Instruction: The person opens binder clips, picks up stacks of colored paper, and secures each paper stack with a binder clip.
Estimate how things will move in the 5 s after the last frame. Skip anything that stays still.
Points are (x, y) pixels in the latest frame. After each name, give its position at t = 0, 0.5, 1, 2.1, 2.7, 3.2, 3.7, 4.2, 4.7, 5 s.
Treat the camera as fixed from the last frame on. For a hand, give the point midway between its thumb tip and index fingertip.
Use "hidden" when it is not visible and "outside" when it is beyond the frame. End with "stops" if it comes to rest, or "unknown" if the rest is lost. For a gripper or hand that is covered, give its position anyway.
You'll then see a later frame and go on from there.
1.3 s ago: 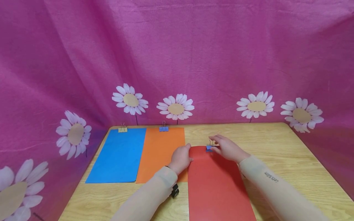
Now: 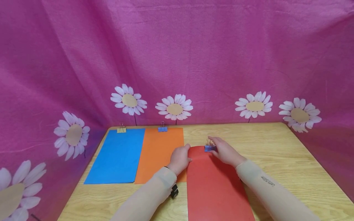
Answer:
red paper stack: (216, 182) (216, 182) (216, 182) (216, 183) (216, 183) (216, 183) (216, 183) (215, 183) (214, 179) (213, 175)
left hand: (193, 154) (193, 154) (193, 153) (192, 153) (191, 155) (189, 160) (185, 169) (182, 172) stops
right hand: (210, 142) (211, 148) (210, 168) (211, 175) (211, 174) (211, 176) (214, 189) (216, 197) (214, 192) (214, 188)

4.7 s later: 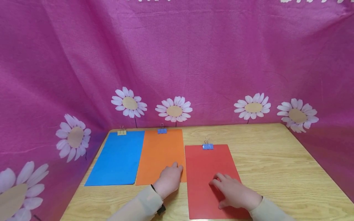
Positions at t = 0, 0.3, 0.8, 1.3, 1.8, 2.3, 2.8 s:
red paper stack: (213, 180) (213, 176) (211, 171) (210, 165) (209, 159) (207, 156) (206, 155)
blue binder clip: (208, 146) (207, 144) (206, 140) (205, 136) (204, 132) (203, 131) (202, 129)
right hand: (214, 193) (214, 189) (212, 183) (211, 176) (210, 170) (209, 167) (208, 165)

